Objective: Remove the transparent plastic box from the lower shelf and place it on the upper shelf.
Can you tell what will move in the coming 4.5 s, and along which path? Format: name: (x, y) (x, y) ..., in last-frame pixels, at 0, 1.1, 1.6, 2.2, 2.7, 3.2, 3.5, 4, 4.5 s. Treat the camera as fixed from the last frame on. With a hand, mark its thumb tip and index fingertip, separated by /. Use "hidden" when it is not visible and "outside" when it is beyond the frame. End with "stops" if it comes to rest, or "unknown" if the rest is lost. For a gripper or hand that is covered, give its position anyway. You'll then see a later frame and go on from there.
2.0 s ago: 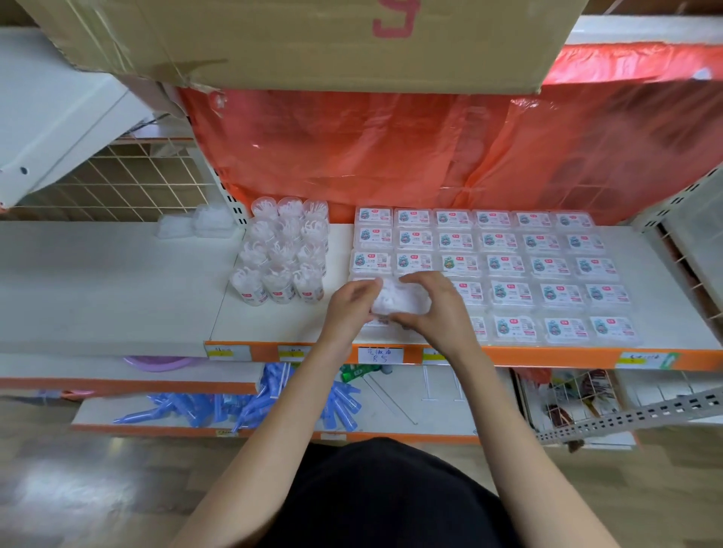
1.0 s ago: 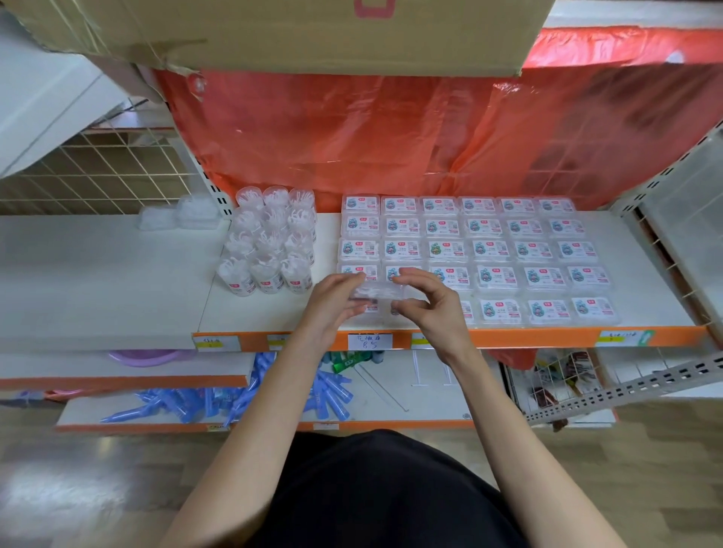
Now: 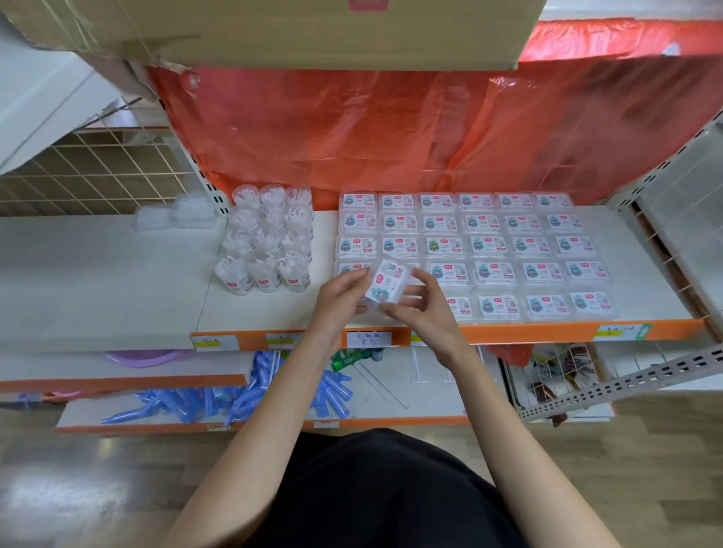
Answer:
transparent plastic box with label: (387, 281) (408, 303) stops
transparent plastic box with label: (154, 217) (154, 217) (154, 217) (154, 217) (154, 217) (144, 220) (114, 272) (123, 301) (151, 291)
transparent plastic box with label: (194, 206) (194, 206) (194, 206) (194, 206) (194, 206) (191, 204) (169, 224) (163, 297) (192, 277)
left hand: (369, 276)/(372, 267) (361, 310)/(362, 290) (362, 307)/(360, 286) (199, 312)/(191, 287) (119, 262)/(111, 235) (149, 242)/(154, 216) (110, 283)/(124, 254) (108, 320)/(116, 292) (141, 311)/(138, 274)
right hand: (381, 307)/(408, 269) (404, 323)/(417, 297) (402, 322)/(412, 298) (257, 290)/(257, 271) (156, 252)/(158, 214) (181, 226)/(172, 200) (160, 235)/(152, 215) (168, 321)/(159, 300) (185, 292)/(188, 258)

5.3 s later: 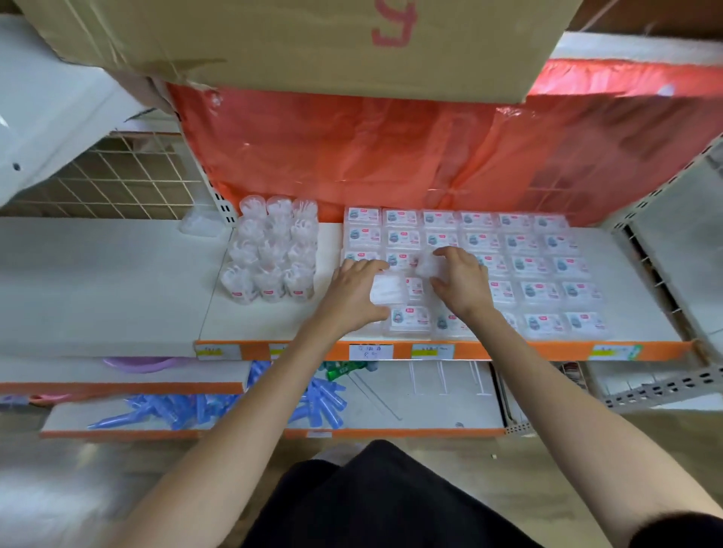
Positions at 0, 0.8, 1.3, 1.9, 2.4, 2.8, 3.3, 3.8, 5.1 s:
transparent plastic box with label: (387, 289) (414, 293) (445, 298) (434, 297) (444, 308) (444, 301) (469, 311) (457, 318) (457, 319)
transparent plastic box with label: (432, 264) (438, 261) (451, 264) (451, 264) (451, 264) (451, 264) (451, 264) (451, 264) (442, 287)
left hand: (388, 305)/(386, 261) (417, 309)/(411, 264) (455, 296)/(422, 270) (422, 299)/(411, 285) (431, 302)/(418, 289) (420, 298)/(433, 286) (426, 306)/(421, 289) (423, 330)/(422, 308) (421, 277)/(417, 272)
right hand: (437, 279)/(440, 253) (449, 250)/(450, 254) (464, 296)/(464, 283) (467, 309)/(461, 285) (465, 305)/(462, 293) (452, 317)/(469, 285) (461, 328)/(479, 305) (451, 339)/(467, 319) (446, 301)/(450, 264)

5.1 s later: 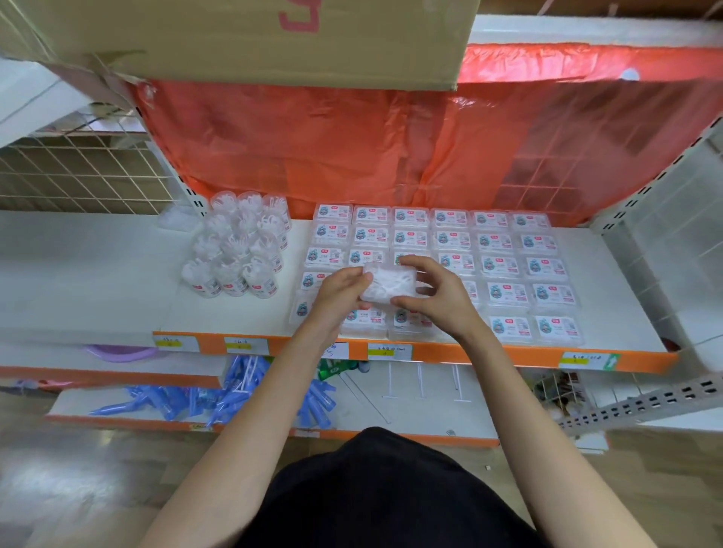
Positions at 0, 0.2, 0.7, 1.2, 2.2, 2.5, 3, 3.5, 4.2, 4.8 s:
transparent plastic box with label: (389, 284) (398, 285) (399, 292) (402, 308) (467, 310) (470, 324) (464, 322) stops
left hand: (370, 274)/(369, 269) (379, 277)/(374, 267) (375, 269)/(381, 278) (386, 290)/(395, 269) (416, 318)/(414, 294) (414, 335)/(411, 306) (417, 329)/(410, 304) (266, 313)/(256, 290) (105, 303)/(102, 279) (103, 303)/(115, 281)
right hand: (393, 299)/(399, 261) (414, 282)/(420, 268) (417, 305)/(416, 282) (409, 295)/(409, 282) (457, 328)/(476, 300) (461, 341)/(480, 317) (459, 343)/(471, 319) (316, 323)/(321, 303) (121, 289)/(145, 255) (146, 251)/(165, 229)

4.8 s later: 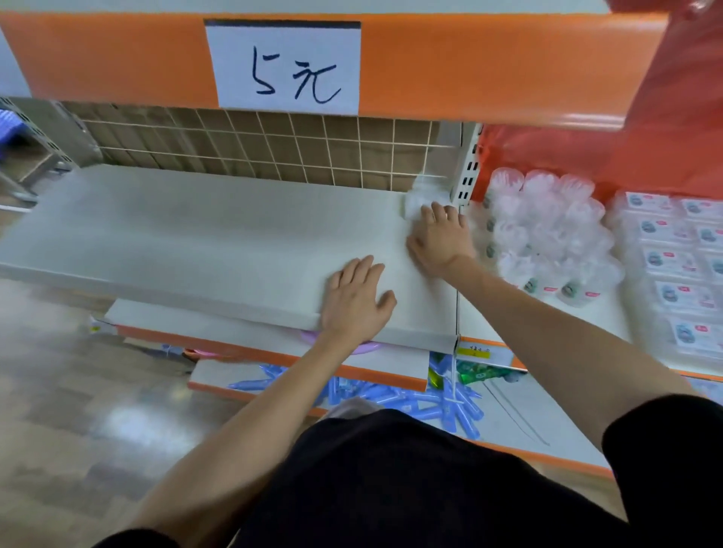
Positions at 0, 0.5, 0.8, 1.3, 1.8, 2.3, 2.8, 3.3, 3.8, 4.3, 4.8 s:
transparent plastic box with label: (427, 203) (409, 266) (411, 266) (646, 262) outside outside outside outside outside outside outside
left hand: (388, 293)/(378, 266) (384, 298)/(372, 267) (382, 288)/(371, 260) (602, 287)/(576, 246) outside outside outside outside outside outside outside
right hand: (413, 234)/(428, 209) (425, 285)/(421, 262) (433, 282)/(425, 248) (685, 294)/(684, 239) outside outside outside outside outside outside outside

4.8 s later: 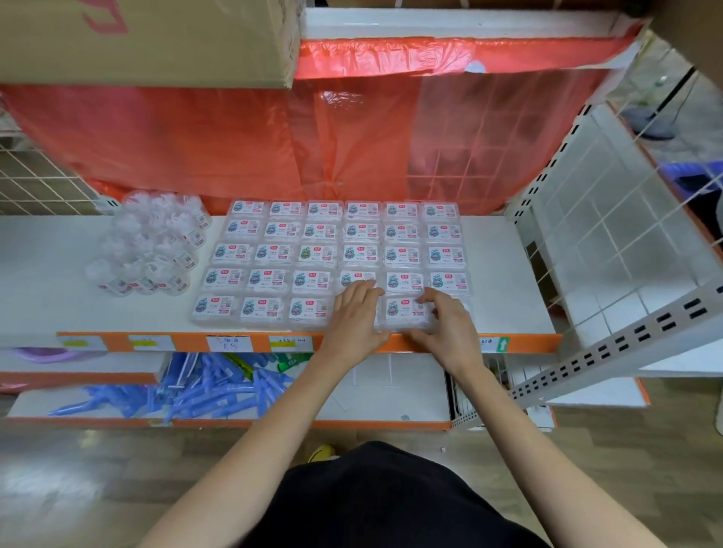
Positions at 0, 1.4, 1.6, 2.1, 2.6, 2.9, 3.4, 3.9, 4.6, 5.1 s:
left hand: (389, 329)/(381, 286) (407, 319)/(414, 274) (405, 314)/(411, 273) (403, 320)/(409, 276) (388, 325)/(376, 262) (325, 334)/(314, 270) (311, 327)/(314, 279) (315, 317)/(321, 277) (316, 320)/(314, 277) (264, 325)/(249, 261)
right hand: (406, 331)/(418, 303) (454, 331)/(455, 289) (452, 331)/(453, 287) (443, 330)/(453, 287) (422, 321)/(435, 279) (360, 331)/(359, 292) (359, 323)/(347, 297) (364, 318)/(352, 292) (349, 322)/(347, 291) (297, 321)/(302, 282)

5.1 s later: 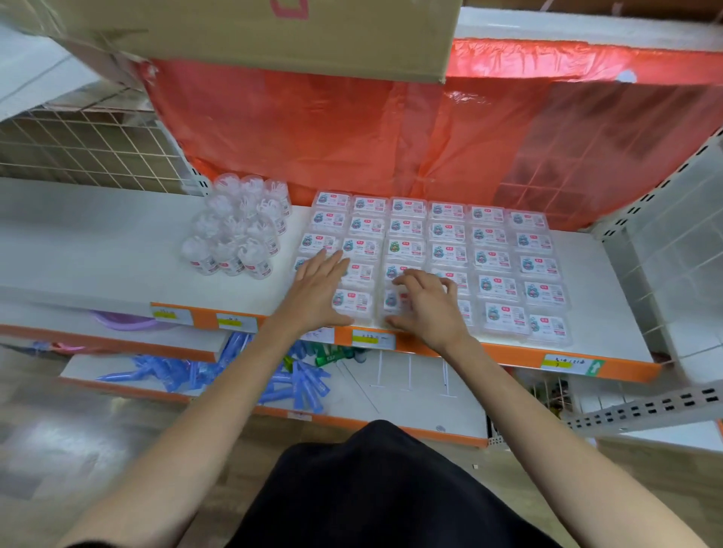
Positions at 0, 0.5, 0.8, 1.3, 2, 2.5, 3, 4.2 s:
left hand: (354, 317)/(345, 253) (305, 314)/(319, 266) (310, 307)/(322, 262) (329, 318)/(324, 263) (344, 315)/(341, 259) (392, 323)/(378, 254) (391, 320)/(381, 264) (394, 310)/(362, 253)
right hand: (388, 317)/(395, 279) (347, 316)/(348, 281) (360, 313)/(352, 283) (350, 320)/(356, 273) (392, 321)/(395, 274) (443, 298)/(461, 266) (444, 321)/(453, 278) (442, 293)/(451, 261)

